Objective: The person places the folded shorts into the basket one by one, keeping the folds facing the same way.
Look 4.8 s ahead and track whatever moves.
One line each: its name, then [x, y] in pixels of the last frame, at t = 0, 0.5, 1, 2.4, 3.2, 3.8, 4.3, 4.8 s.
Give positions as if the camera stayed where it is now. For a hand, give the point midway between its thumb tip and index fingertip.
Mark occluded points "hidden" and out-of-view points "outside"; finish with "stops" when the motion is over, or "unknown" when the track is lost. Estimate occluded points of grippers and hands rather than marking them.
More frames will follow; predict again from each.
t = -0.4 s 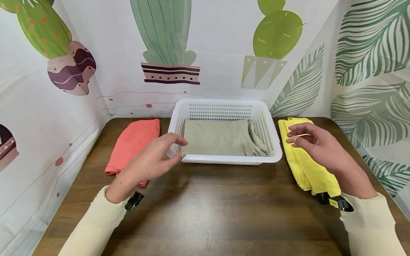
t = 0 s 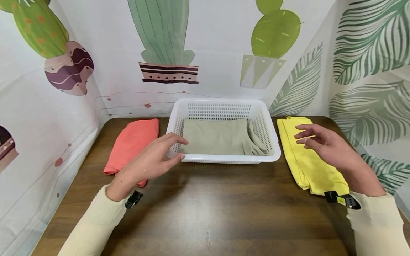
yellow folded shorts: [309, 158] [309, 158] [309, 158] [306, 161] [305, 169] [304, 174] [303, 179] [298, 187]
right hand: [303, 135] [311, 138] [309, 149] [304, 154] [302, 164] [300, 168] [299, 173] [294, 176]

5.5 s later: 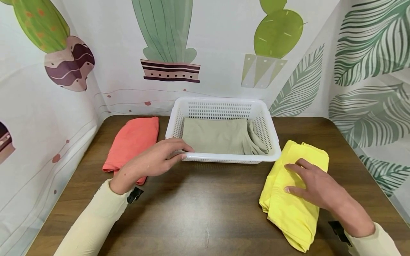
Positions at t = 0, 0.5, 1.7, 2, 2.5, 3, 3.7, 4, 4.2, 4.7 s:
yellow folded shorts: [295, 193] [291, 196] [276, 204] [271, 207] [260, 209] [249, 209] [234, 205] [229, 203] [226, 202] [219, 201]
right hand: [288, 180] [283, 182] [278, 193] [272, 196] [261, 198] [249, 199] [235, 197] [230, 196] [228, 196] [221, 196]

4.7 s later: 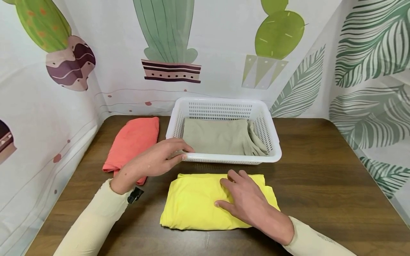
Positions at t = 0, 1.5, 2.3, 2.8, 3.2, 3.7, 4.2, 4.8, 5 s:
left hand: [190, 156] [190, 156] [191, 156] [191, 157] [192, 159] [192, 158] [188, 169] [182, 181] [182, 182]
right hand: [222, 196] [221, 195] [221, 195] [225, 196] [233, 194] [247, 190] [256, 188] [260, 187] [260, 185]

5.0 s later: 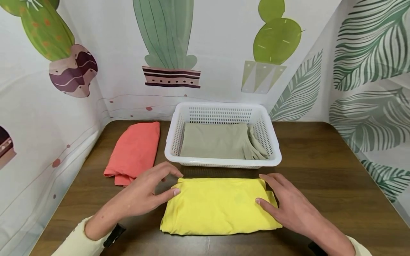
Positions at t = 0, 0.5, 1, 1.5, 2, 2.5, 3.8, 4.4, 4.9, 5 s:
left hand: [182, 186] [182, 184] [182, 182] [184, 184] [185, 186] [185, 190] [186, 193] stops

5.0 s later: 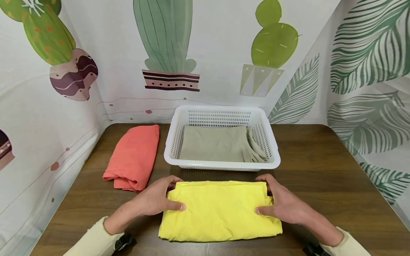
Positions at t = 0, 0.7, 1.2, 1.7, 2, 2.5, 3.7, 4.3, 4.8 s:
left hand: [185, 196] [188, 204] [187, 203] [188, 200] [188, 199] [188, 198] [185, 198] [185, 194] [186, 190]
right hand: [257, 195] [257, 200] [257, 200] [257, 201] [258, 201] [258, 200] [263, 198] [265, 195] [266, 190]

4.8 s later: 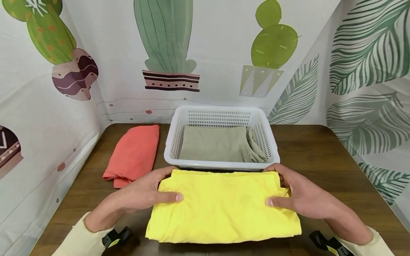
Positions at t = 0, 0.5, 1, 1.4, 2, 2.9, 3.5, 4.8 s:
yellow folded shorts: [224, 206] [225, 199] [226, 189] [227, 182] [228, 174] [229, 158] [229, 145] [226, 129]
left hand: [186, 190] [187, 182] [188, 173] [188, 167] [190, 158] [188, 145] [187, 136] [189, 122]
right hand: [266, 189] [268, 185] [268, 175] [269, 169] [271, 161] [271, 146] [271, 136] [268, 122]

